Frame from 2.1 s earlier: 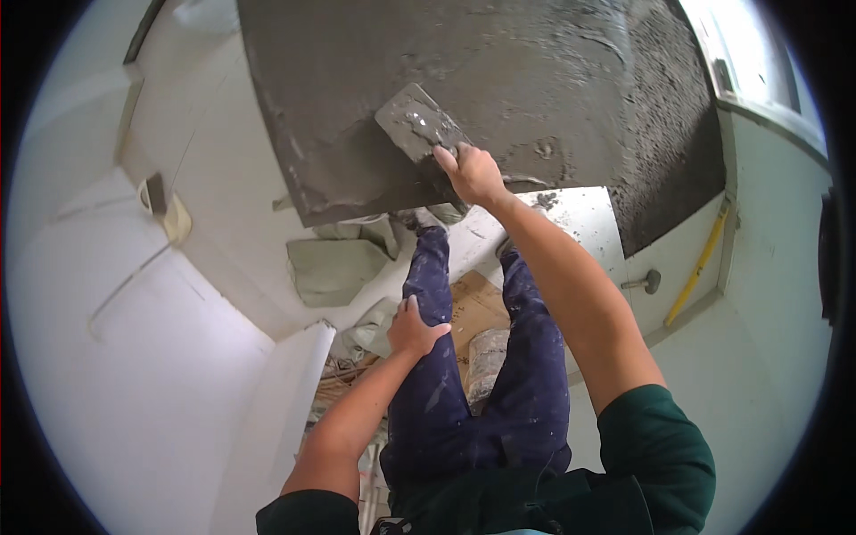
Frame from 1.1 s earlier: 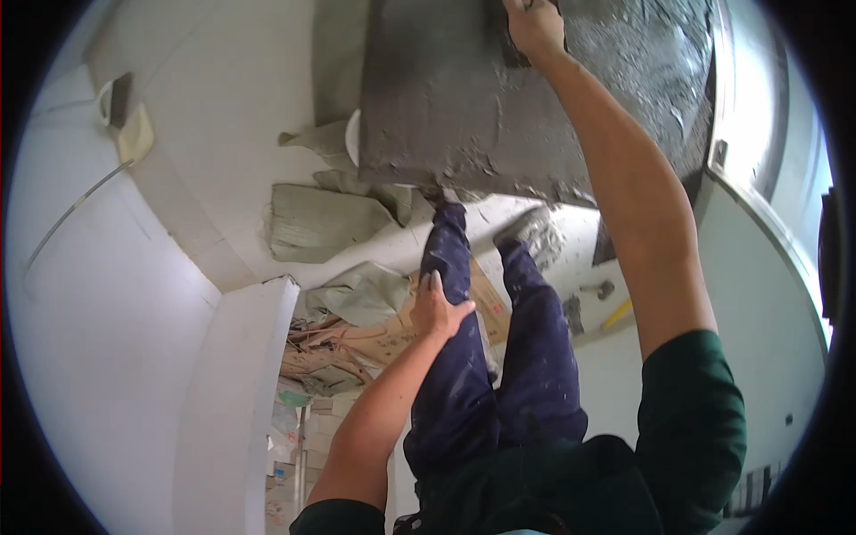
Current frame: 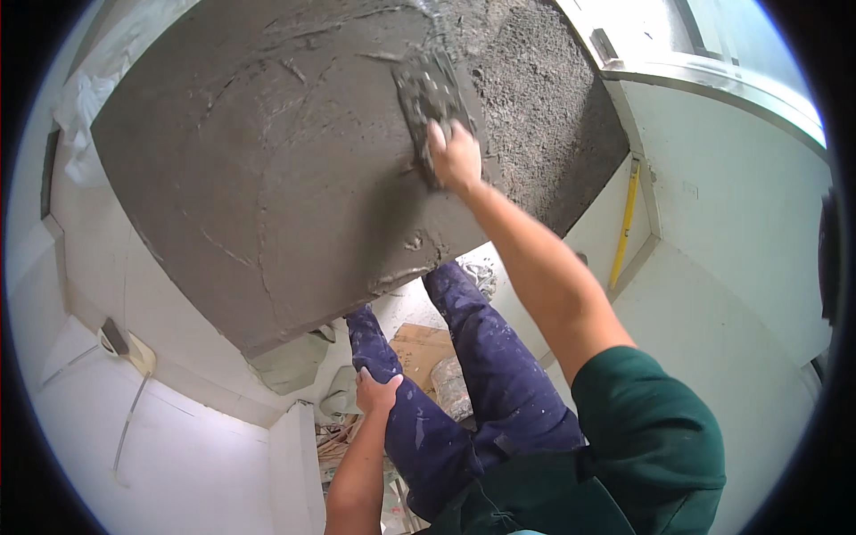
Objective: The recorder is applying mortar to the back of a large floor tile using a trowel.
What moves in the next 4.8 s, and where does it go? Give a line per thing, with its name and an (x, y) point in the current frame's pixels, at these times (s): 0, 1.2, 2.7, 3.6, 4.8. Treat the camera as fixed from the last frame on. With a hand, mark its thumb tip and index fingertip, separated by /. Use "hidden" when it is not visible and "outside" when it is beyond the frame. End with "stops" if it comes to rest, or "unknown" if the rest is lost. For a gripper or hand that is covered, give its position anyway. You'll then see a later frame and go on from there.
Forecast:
rectangular steel trowel: (436, 114) outside (406, 190) (423, 187) (319, 18)
left hand: (398, 379)/(360, 369) (438, 386)/(385, 382) (413, 389)/(361, 375) (389, 401)/(341, 384) (431, 385)/(382, 376)
right hand: (426, 126)/(440, 135) outside (418, 215)/(435, 209) (433, 180)/(429, 200) outside/(326, 17)

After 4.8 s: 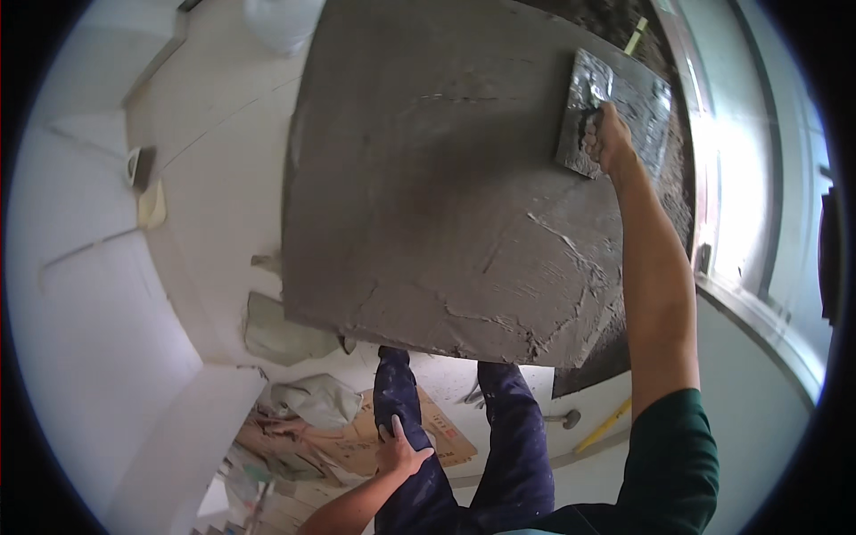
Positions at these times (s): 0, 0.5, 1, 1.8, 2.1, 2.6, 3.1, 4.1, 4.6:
rectangular steel trowel: (586, 114) (388, 217) (335, 281) (331, 348) (471, 348) (536, 374) (436, 490) (389, 495) (389, 495)
left hand: (428, 450)/(388, 417) (424, 449)/(386, 417) (402, 447)/(367, 414) (373, 458)/(346, 418) (364, 460)/(344, 418) (361, 454)/(344, 412) (352, 445)/(350, 402) (327, 367)/(309, 340) (276, 356)/(259, 341)
right hand: (598, 103)/(592, 118) (385, 228)/(406, 226) (318, 294)/(348, 284) (329, 373)/(347, 370) (460, 368)/(461, 373) (534, 384)/(524, 384) (439, 491)/(426, 488) (435, 440)/(423, 427) (510, 371)/(479, 339)

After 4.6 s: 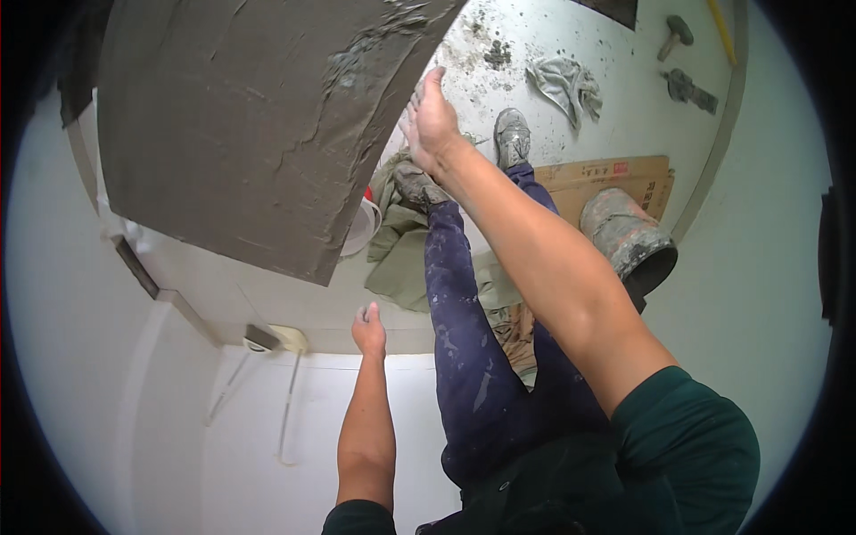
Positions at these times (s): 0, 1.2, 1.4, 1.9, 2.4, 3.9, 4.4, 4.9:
left hand: (374, 303)/(364, 307) (291, 275)/(321, 252) (293, 288)/(316, 271) (253, 275)/(284, 254) (191, 254)/(214, 258) (220, 288)/(240, 287) (344, 301)/(381, 279) (340, 314)/(368, 295)
right hand: (445, 61)/(414, 85) outside outside outside outside outside (495, 20)/(484, 71) outside

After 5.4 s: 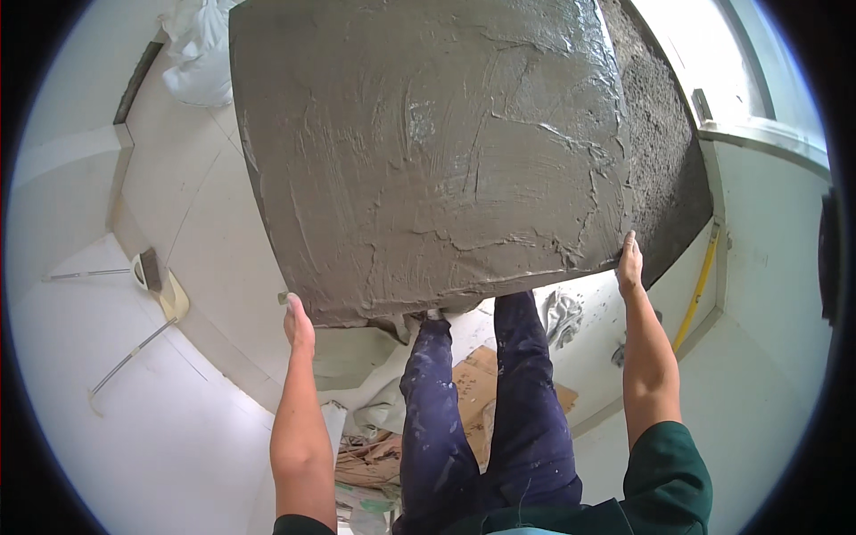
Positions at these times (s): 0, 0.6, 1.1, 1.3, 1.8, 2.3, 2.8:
large mortar-coated floor tile: (435, 147) (442, 176) (449, 219) (446, 229) (466, 281) (509, 371) outside
left hand: (288, 293)/(292, 298) (288, 322)/(290, 325) (311, 369)/(315, 370) (317, 382)/(323, 380) (306, 415)/(315, 419) unknown
right hand: (630, 232)/(626, 235) (605, 305)/(603, 304) (601, 337)/(591, 341) (606, 337)/(594, 340) (644, 362)/(633, 365) unknown

